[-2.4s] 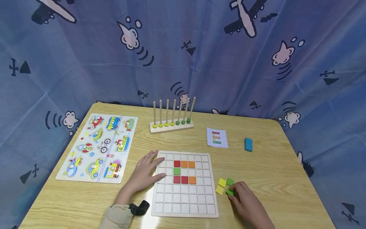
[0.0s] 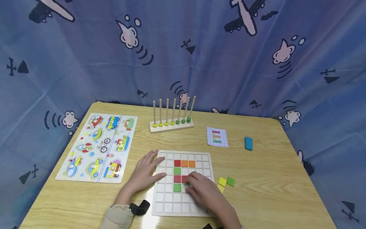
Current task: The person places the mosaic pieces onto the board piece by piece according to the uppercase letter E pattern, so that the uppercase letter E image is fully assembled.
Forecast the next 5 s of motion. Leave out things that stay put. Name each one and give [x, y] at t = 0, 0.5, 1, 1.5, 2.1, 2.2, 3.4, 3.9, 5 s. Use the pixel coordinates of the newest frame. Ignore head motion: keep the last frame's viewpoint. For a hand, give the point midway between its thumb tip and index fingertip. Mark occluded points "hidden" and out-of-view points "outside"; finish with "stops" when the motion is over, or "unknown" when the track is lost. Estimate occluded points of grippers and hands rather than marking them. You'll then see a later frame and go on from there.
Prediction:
green square tile: [230, 181] [230, 181] [230, 181] [228, 178] [199, 186] [191, 191] [177, 197] stops
right hand: [191, 186] [233, 179] [235, 180] [234, 177] [206, 188] [197, 193] [183, 198] [183, 198] [225, 187]

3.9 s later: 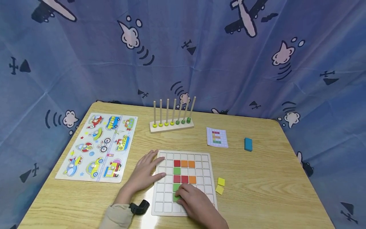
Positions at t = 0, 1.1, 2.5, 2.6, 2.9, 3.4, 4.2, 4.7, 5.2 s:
yellow square tile: [220, 190] [219, 187] [185, 197] stops
yellow square tile: [221, 181] [221, 181] [221, 181] [221, 181] [221, 181] [221, 181] [220, 179] [220, 179] [213, 181]
right hand: [183, 198] [224, 188] [192, 198] [191, 198] [191, 198] [192, 196] [226, 180] [226, 179] [221, 182]

